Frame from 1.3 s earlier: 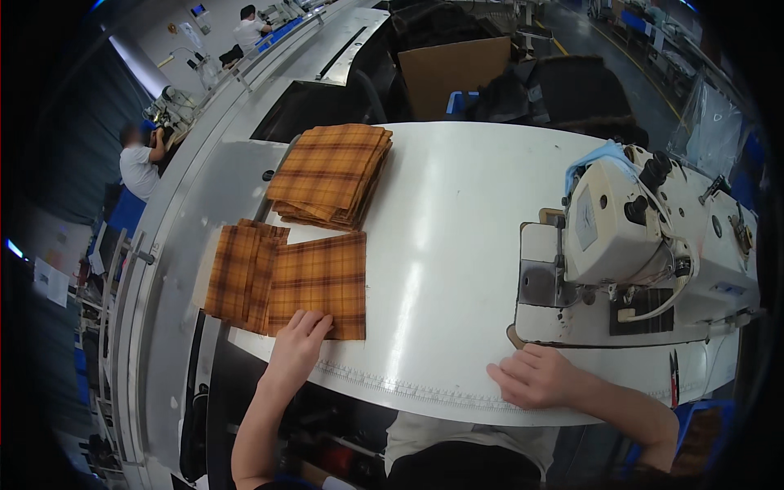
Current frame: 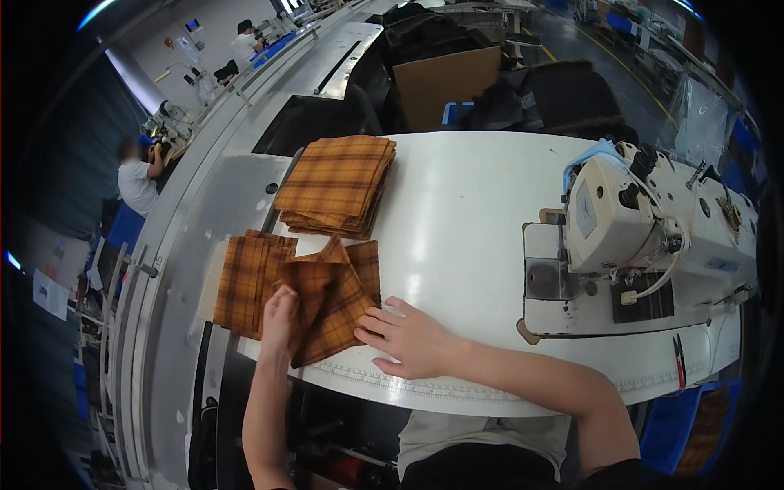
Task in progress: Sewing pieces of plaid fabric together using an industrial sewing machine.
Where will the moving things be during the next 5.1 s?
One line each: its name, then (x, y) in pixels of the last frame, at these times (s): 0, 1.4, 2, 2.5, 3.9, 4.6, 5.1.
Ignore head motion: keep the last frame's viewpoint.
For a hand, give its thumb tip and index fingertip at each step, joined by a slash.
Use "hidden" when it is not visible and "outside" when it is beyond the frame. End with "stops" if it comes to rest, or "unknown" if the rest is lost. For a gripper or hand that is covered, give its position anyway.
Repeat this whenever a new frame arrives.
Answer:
orange plaid fabric piece: (312, 300) (487, 359) (489, 355) (487, 359) (446, 352) hidden hidden
left hand: (282, 292)/(289, 291) (425, 363)/(415, 369) (503, 354)/(504, 345) (492, 348)/(487, 342) (492, 371)/(521, 352) (503, 324)/(514, 312) (502, 321)/(513, 312)
right hand: (376, 363)/(363, 333) (535, 380)/(545, 353) (516, 403)/(529, 371) (508, 419)/(517, 388) (515, 422)/(531, 386) (538, 362)/(557, 329) (540, 361)/(558, 346)

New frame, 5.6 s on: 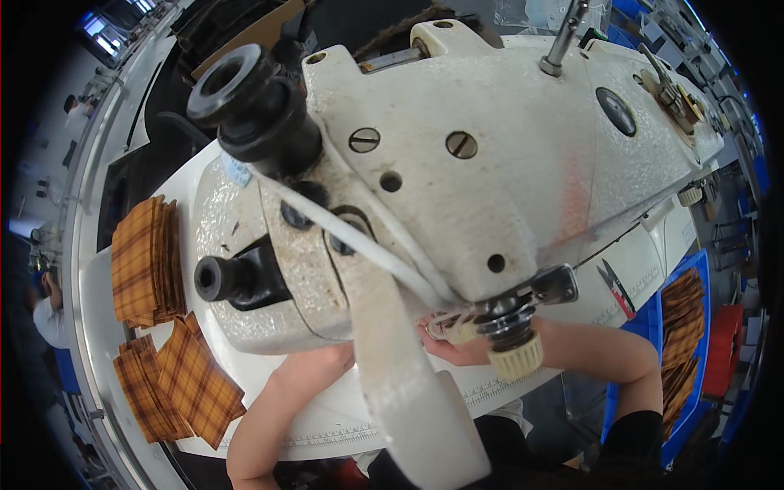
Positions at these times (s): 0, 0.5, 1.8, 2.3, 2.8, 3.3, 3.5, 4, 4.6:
orange plaid fabric piece: hidden hidden (352, 407) (358, 409) (348, 351) (303, 351) (279, 359) (327, 352) (389, 339)
left hand: (355, 334)/(369, 317) (344, 309)/(348, 284) (367, 406)/(389, 378) (354, 423)/(365, 386) (285, 366)/(283, 329) (370, 341)/(383, 315) (357, 336)/(368, 321) (363, 334)/(364, 307) (368, 347)/(373, 325)
right hand: (429, 337)/(437, 315) (433, 327)/(433, 304) (411, 427)/(405, 386) (415, 433)/(418, 387) (415, 376)/(403, 315) (418, 372)/(423, 325) (412, 358)/(447, 329) (415, 353)/(449, 324) (437, 350)/(441, 332)

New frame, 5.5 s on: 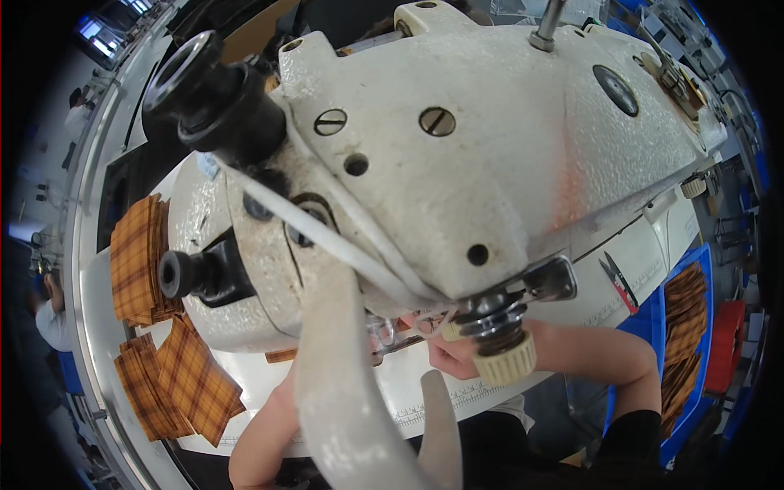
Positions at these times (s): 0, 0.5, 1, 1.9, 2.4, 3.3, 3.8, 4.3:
orange plaid fabric piece: (284, 355) (290, 326) (298, 296) (141, 392) stops
orange plaid fabric piece: (197, 380) (197, 380) (197, 380) (186, 378) (181, 369) (172, 380) stops
orange plaid fabric piece: hidden hidden hidden (167, 428) (167, 428) (167, 428) (167, 428) (170, 373)
left hand: (358, 352)/(380, 327) (356, 320)/(359, 305) (302, 254)/(294, 235) (223, 395)/(217, 391) (210, 389)/(209, 387) (212, 388)/(212, 388) (208, 387)/(207, 387) (221, 391)/(216, 388)
right hand: (438, 341)/(447, 329) (434, 312)/(435, 300) (436, 307)/(431, 295) (453, 305)/(430, 300) (353, 403)/(317, 398) (239, 399)/(233, 397) (235, 398)/(229, 393) (228, 381)/(219, 373)

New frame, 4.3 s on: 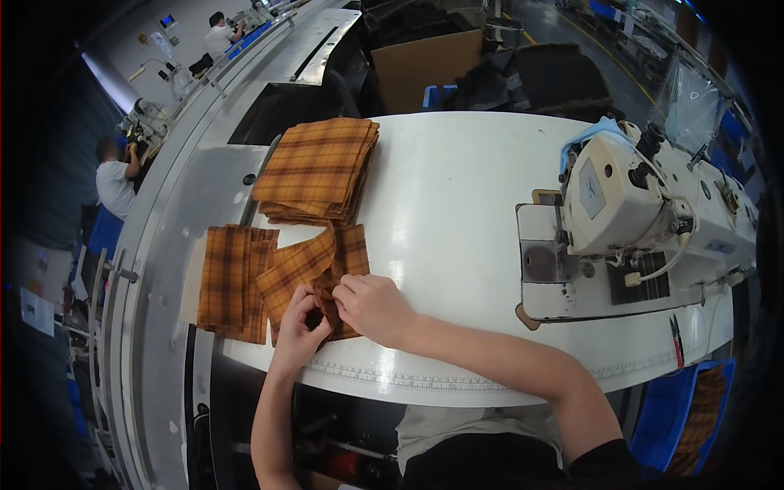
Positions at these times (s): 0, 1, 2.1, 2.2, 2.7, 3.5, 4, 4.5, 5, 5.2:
orange plaid fabric piece: (298, 272) (131, 296) (496, 347) (491, 346) (490, 344) (496, 347) (497, 345) (493, 343) (482, 295) (452, 287)
orange plaid fabric piece: (350, 257) (325, 282) (337, 282) stops
left hand: (329, 316)/(327, 312) (105, 303)/(113, 281) (420, 366)/(418, 359) (423, 351)/(412, 351) (502, 366)/(498, 346) (489, 340)/(485, 332) (486, 340)/(482, 335) (494, 339)/(503, 330) (512, 326)/(529, 299) (501, 311)/(508, 300)
right hand: (346, 311)/(344, 299) (348, 347)/(341, 309) (535, 377)/(540, 352) (533, 371)/(539, 347) (523, 387)/(527, 354) (504, 412)/(516, 377) (510, 411)/(524, 376) (514, 409)/(523, 377) (537, 373)/(546, 337) (538, 353)/(550, 320)

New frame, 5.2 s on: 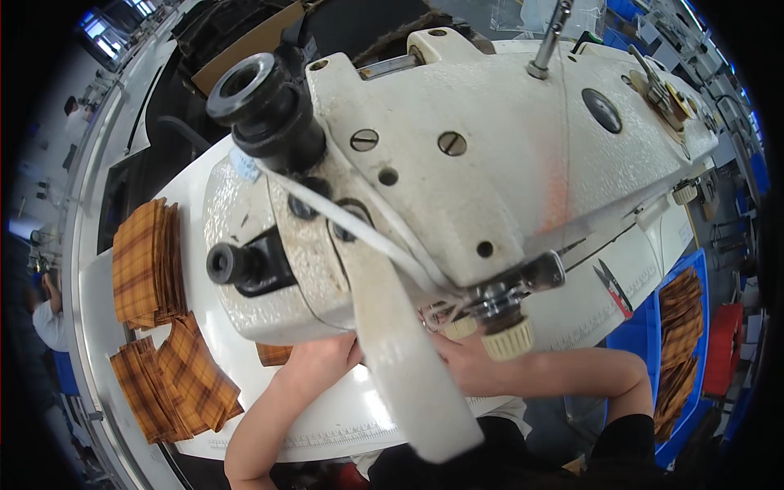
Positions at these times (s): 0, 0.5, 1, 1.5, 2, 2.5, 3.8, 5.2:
orange plaid fabric piece: (276, 353) hidden hidden hidden hidden (306, 334) (356, 410) hidden
left hand: (362, 333)/(364, 320) (361, 327)/(364, 310) (363, 330)/(366, 314) (360, 345)/(375, 326) (346, 311)/(350, 285) (305, 339)/(291, 317) (367, 408)/(386, 378) (353, 329)/(364, 313)
right hand: (412, 375)/(413, 335) (410, 367)/(426, 336) (415, 354)/(432, 339) (428, 342)/(439, 327) (430, 329)/(438, 310) (425, 367)/(411, 343) (417, 429)/(415, 388) (406, 361)/(445, 335)

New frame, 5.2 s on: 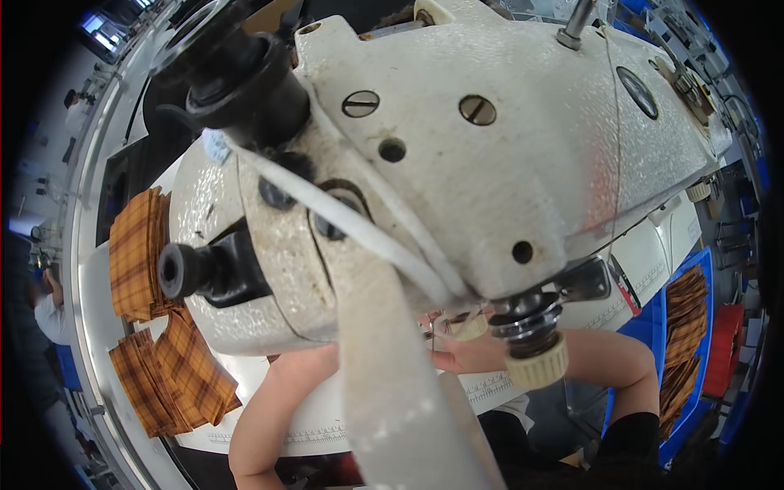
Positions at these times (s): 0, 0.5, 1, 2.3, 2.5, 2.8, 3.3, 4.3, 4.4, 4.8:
orange plaid fabric piece: hidden (400, 327) (315, 337) hidden hidden hidden (152, 345) (140, 393) stops
orange plaid fabric piece: (196, 366) (196, 366) (196, 366) (196, 366) (196, 366) (196, 366) (196, 366) (200, 385) (249, 399) (359, 393)
left hand: (354, 320)/(365, 304) (364, 323)/(366, 308) (265, 336)/(261, 312) (341, 318)/(357, 296) (350, 318)/(363, 295) (333, 297)/(331, 269) (129, 351)/(132, 352) (216, 392)/(210, 392) (281, 412)/(269, 409) (352, 442)/(349, 417)
right hand: (409, 355)/(449, 327) (421, 338)/(449, 321) (388, 392)/(370, 328) (435, 318)/(435, 298) (434, 317)/(436, 298) (438, 314)/(446, 302) (451, 296)/(439, 292) (349, 417)/(306, 426) (352, 428)/(308, 446) (440, 424)/(408, 406)

